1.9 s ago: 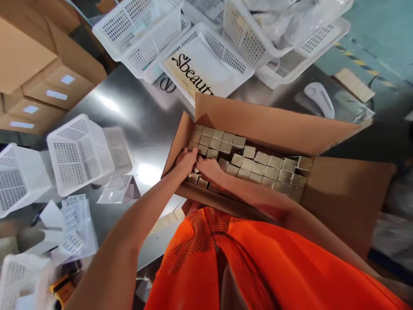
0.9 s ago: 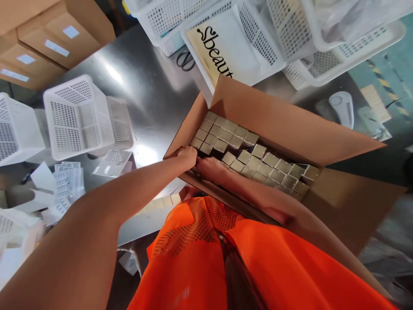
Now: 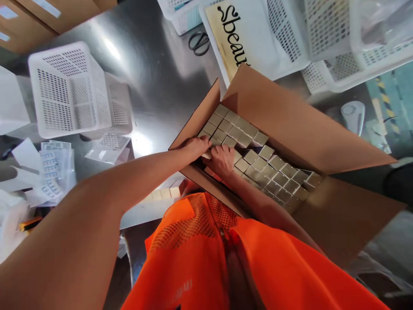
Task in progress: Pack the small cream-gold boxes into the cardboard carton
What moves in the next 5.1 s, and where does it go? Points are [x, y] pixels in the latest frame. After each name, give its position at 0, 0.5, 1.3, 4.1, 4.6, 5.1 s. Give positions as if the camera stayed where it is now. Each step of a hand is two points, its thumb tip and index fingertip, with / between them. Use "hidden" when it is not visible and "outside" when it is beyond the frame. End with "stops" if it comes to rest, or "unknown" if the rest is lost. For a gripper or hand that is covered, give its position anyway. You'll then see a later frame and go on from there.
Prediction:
row of small cream-gold boxes: [168, 194] [168, 194] [152, 194] [237, 171] [218, 176] [222, 181]
left hand: [203, 145]/[205, 145] [160, 157]/[155, 159] [147, 204]/[146, 197] [204, 157]/[199, 151] [194, 159]/[195, 157] unknown
right hand: [204, 158]/[211, 153] [201, 157]/[205, 152] [169, 197]/[162, 189] [225, 178]/[219, 175] [211, 175]/[204, 176] [205, 164]/[203, 158]

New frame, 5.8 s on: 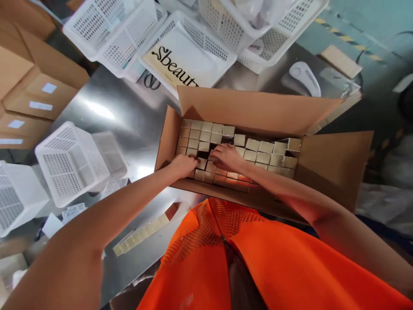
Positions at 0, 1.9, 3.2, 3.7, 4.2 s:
small cream-gold box: hidden [238, 148] [200, 177] hidden hidden
left hand: [192, 168]/[195, 165] [202, 173]/[199, 170] [189, 174]/[187, 171] [197, 171]/[198, 172] [207, 162]/[207, 161]
right hand: [215, 161]/[211, 156] [244, 152]/[240, 137] [208, 184]/[201, 184] [221, 162]/[216, 154] [215, 165]/[216, 157]

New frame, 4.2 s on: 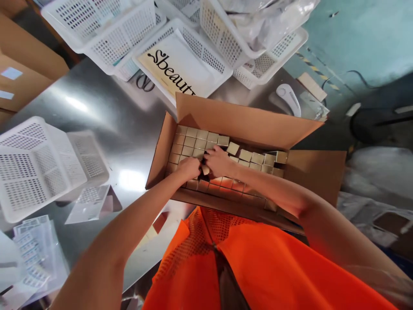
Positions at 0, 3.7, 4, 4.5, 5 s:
small cream-gold box: hidden [225, 177] [233, 168] [219, 177] [205, 175]
left hand: [201, 170]/[200, 169] [210, 189]/[204, 185] [210, 184]/[202, 182] [205, 188]/[196, 183] [208, 181]/[197, 181]
right hand: [209, 174]/[210, 166] [233, 180]/[219, 174] [249, 175]/[235, 169] [235, 180]/[223, 177] [207, 177]/[202, 177]

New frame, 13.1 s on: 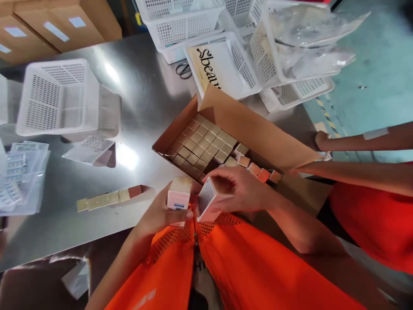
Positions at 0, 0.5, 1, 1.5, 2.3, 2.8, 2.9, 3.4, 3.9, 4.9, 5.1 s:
small cream-gold box: [213, 198] [222, 164] [215, 162] hidden hidden hidden hidden hidden hidden hidden hidden
small cream-gold box: [179, 195] [151, 199] [157, 201] [164, 195] [216, 173] hidden hidden hidden hidden hidden hidden
left hand: [194, 214]/[192, 192] [165, 206]/[163, 193] [171, 208]/[169, 198] [178, 207]/[173, 192] [199, 199]/[200, 191] [205, 192]/[199, 188] [214, 180]/[207, 177] [228, 177]/[236, 168] [221, 176]/[224, 164] [222, 172]/[225, 165] [221, 172]/[225, 165]
right hand: [214, 207]/[208, 183] [234, 169]/[221, 168] [221, 160]/[214, 158] [216, 167]/[213, 160] [223, 178]/[218, 178] [249, 157]/[248, 149] [244, 157]/[246, 147] [240, 153]/[238, 145] [238, 165]/[235, 155] [234, 160]/[237, 155] [234, 162]/[236, 152]

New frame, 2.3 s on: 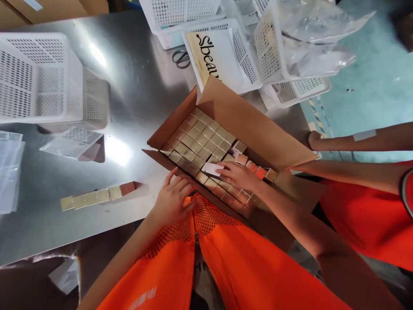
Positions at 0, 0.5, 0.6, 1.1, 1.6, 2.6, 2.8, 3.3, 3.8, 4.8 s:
left hand: [197, 197]/[199, 190] [203, 191]/[197, 186] [213, 178]/[205, 174] [225, 174]/[233, 165] [218, 173]/[222, 161] [220, 169]/[222, 161] [219, 169]/[222, 161] [217, 170]/[222, 161] [213, 175]/[217, 169] [208, 175]/[214, 172]
right hand: [221, 175]/[215, 175] [247, 154]/[246, 145] [242, 154]/[244, 144] [238, 150]/[236, 141] [236, 162]/[232, 151] [231, 156]/[234, 152] [232, 159]/[233, 149] [232, 156]/[232, 148] [224, 171]/[225, 159] [216, 177]/[218, 167]

